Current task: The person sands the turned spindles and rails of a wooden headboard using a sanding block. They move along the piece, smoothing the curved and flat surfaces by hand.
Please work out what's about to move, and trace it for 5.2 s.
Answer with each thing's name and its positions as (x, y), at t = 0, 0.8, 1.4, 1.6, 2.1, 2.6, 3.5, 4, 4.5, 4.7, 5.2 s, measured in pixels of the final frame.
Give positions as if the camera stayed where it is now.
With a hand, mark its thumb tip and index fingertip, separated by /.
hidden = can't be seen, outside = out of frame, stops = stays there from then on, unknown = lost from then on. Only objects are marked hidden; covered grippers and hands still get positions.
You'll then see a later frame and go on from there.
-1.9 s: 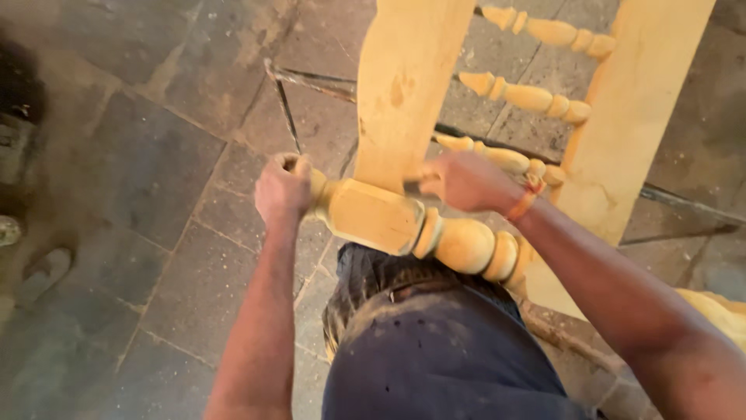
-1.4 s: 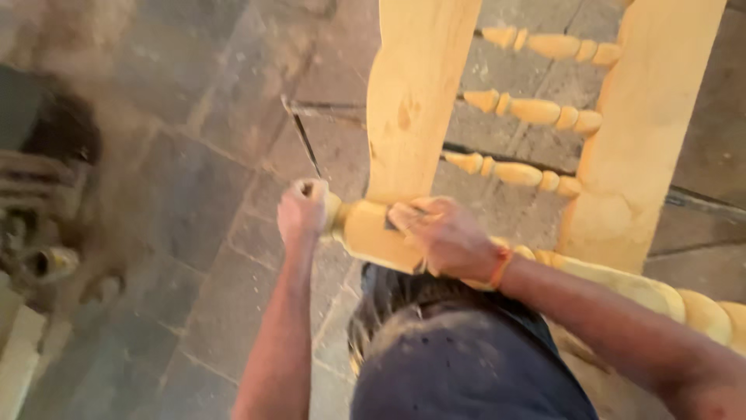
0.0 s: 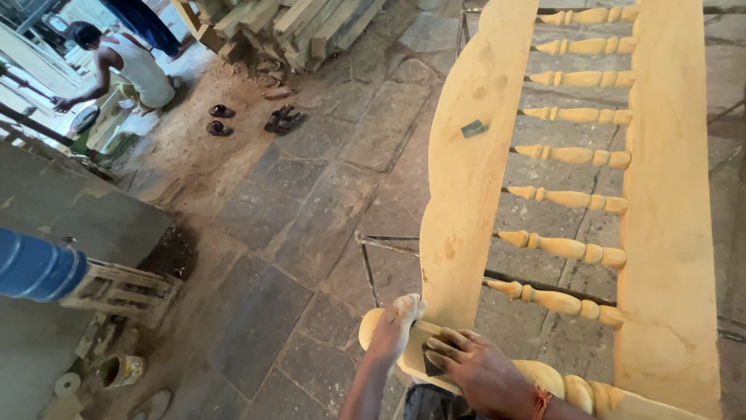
dark sanding block: (435, 360) (439, 342) (508, 271) (522, 274) (452, 353) (419, 330) (415, 313) (409, 321) (443, 352) (405, 337) (402, 311)
left hand: (409, 295)/(420, 296) (396, 283)/(428, 284) (380, 235)/(419, 238) (403, 237)/(446, 236) (396, 301)/(380, 293) (383, 291)/(378, 298) (372, 297)/(363, 297) (372, 290)/(365, 292) (372, 289)/(366, 291) stops
right hand: (453, 376)/(432, 352) (462, 355)/(438, 334) (511, 260)/(496, 260) (525, 260)/(505, 264) (451, 395)/(434, 350) (411, 381)/(403, 326) (404, 372)/(400, 317) (396, 392)/(388, 325) (415, 416)/(396, 348) (395, 404)/(380, 341) (393, 377)/(387, 319)

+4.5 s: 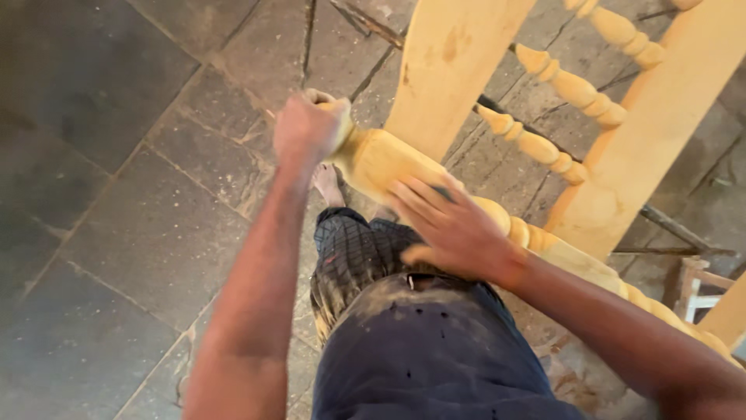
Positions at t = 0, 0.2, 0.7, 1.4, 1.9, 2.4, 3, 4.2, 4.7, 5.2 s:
dark sanding block: (436, 196) (389, 174) (391, 141) (419, 161) (438, 171) (383, 184) (441, 218) (505, 168) (489, 174) (489, 186)
left hand: (341, 106)/(329, 107) (339, 103)/(327, 106) (339, 98)/(329, 103) (339, 87)/(325, 103) (335, 88)/(322, 104) (334, 89)/(323, 103) (339, 88)/(328, 97) (384, 125)/(381, 111) (410, 144)/(393, 140) (416, 158)/(398, 159)
right hand: (390, 258)/(377, 186) (368, 245)/(357, 176) (369, 218)/(370, 149) (402, 216)/(404, 143) (432, 211)/(427, 175) (388, 232)/(373, 207) (400, 240)/(384, 205) (503, 201)/(501, 165) (491, 199)/(496, 171) (491, 207)/(501, 184)

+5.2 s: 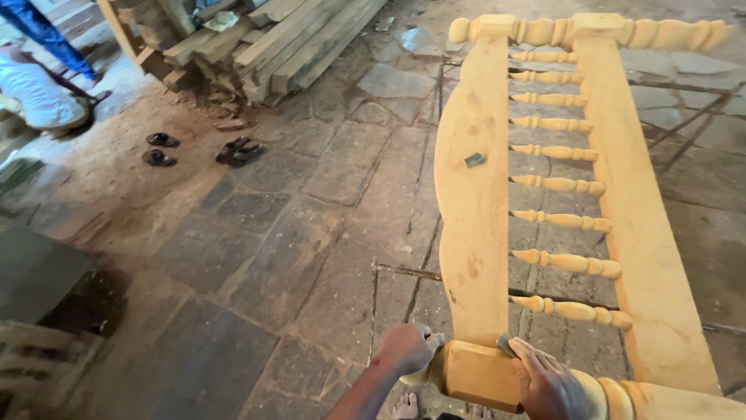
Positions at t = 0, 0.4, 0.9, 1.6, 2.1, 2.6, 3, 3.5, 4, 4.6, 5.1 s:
dark sanding block: (507, 346) (509, 351) (506, 346) (486, 341) (497, 342) (579, 281) (513, 290) (480, 297) (462, 299) (559, 264) (523, 311)
left hand: (442, 340)/(429, 346) (436, 344)/(429, 348) (431, 338)/(432, 338) (477, 334)/(444, 279) (490, 364)/(463, 309) (468, 284)/(462, 282) (476, 292)/(473, 291) (461, 308)/(457, 299) (449, 314)/(447, 311) (427, 287)/(366, 261) (438, 332)/(384, 301)
right hand: (518, 365)/(515, 343) (515, 366)/(516, 344) (511, 361)/(512, 341) (495, 356)/(494, 335) (506, 356)/(506, 337) (568, 289)/(586, 270) (512, 303)/(517, 275) (483, 314)/(489, 281) (467, 315)/(470, 282) (536, 277)/(560, 249) (513, 320)/(533, 292)

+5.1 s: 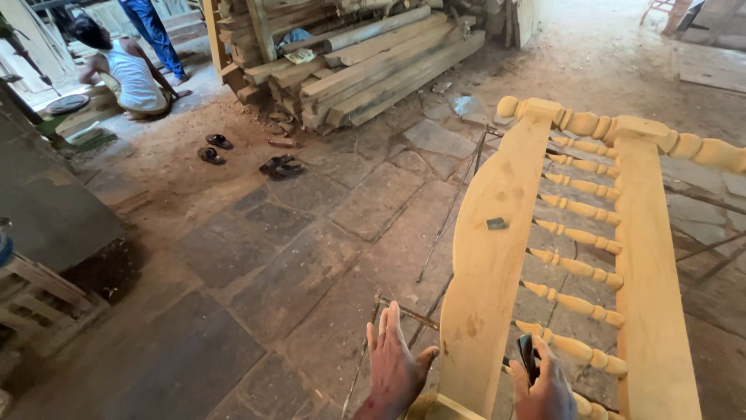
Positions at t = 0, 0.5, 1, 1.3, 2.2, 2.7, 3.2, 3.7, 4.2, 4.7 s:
dark sanding block: (528, 356) (535, 364) (503, 352) (426, 324) hidden hidden hidden hidden hidden hidden
left hand: (438, 349)/(393, 305) (431, 341)/(391, 301) (436, 347)/(427, 326) (436, 336)/(437, 336) (397, 349)/(392, 344) (400, 352)/(391, 348) (405, 349)/(397, 348) (393, 382)/(385, 367) (416, 344)/(411, 341) (406, 345)/(402, 347)
right hand: (516, 362)/(542, 338) (521, 370)/(546, 348) (490, 363)/(508, 343) (432, 350)/(442, 314) (462, 372)/(464, 367) (467, 370)/(469, 367) stops

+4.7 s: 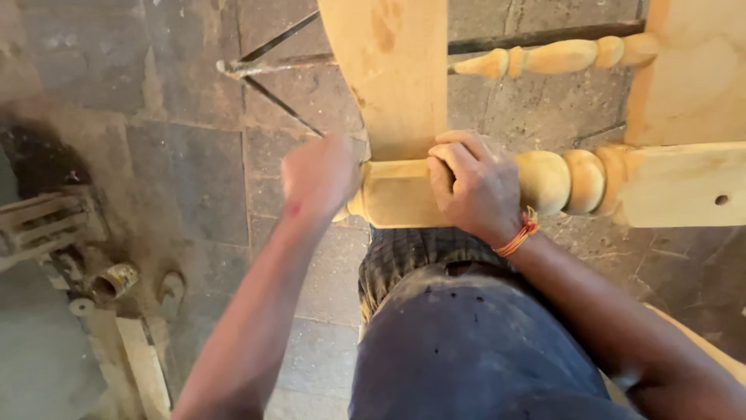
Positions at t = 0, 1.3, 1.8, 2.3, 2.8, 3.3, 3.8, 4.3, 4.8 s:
dark sanding block: hidden (368, 165) (368, 188) (365, 179) (361, 168) (422, 194) (442, 184) (473, 176) (511, 178)
left hand: (345, 158)/(344, 160) (369, 157)/(350, 159) (364, 168)/(350, 169) (361, 162)/(354, 163) (381, 163)/(354, 139) (416, 188)/(422, 180) (453, 187)/(463, 176) (462, 181)/(468, 173) (481, 179)/(485, 175)
right hand: (432, 162)/(435, 158) (432, 168)/(434, 166) (431, 168)/(433, 166) (431, 170)/(434, 167) (435, 173)/(439, 160) (617, 151)/(625, 145) (617, 149)/(619, 149) stops

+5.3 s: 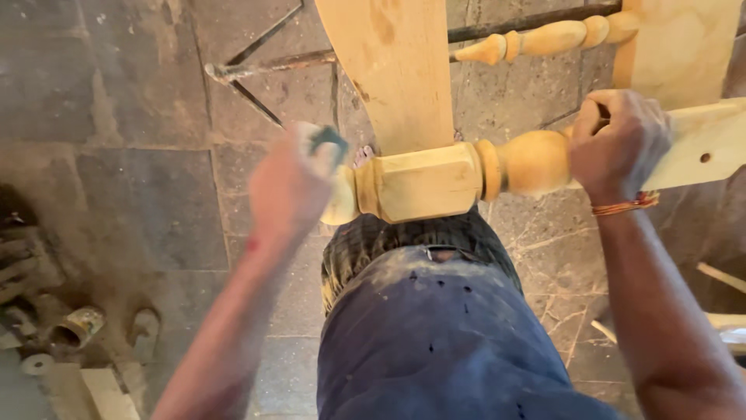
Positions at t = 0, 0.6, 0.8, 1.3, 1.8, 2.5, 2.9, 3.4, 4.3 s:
dark sanding block: (328, 147) (341, 134) (346, 129) (357, 118) (343, 130) (360, 177) (359, 152) (358, 122) (358, 190)
left hand: (331, 158)/(321, 150) (348, 147)/(338, 143) (345, 146)/(331, 133) (348, 128)/(336, 107) (357, 136)/(321, 128) (365, 170)/(352, 171) (344, 120)/(336, 120) (364, 129)/(349, 121) (363, 178)/(348, 186)
right hand: (599, 122)/(593, 124) (595, 120)/(590, 120) (590, 112)/(584, 113) (578, 102)/(576, 108) (581, 105)/(583, 107) (577, 106)/(579, 106) (581, 92)/(580, 98) (576, 95)/(578, 101) (571, 95)/(574, 99)

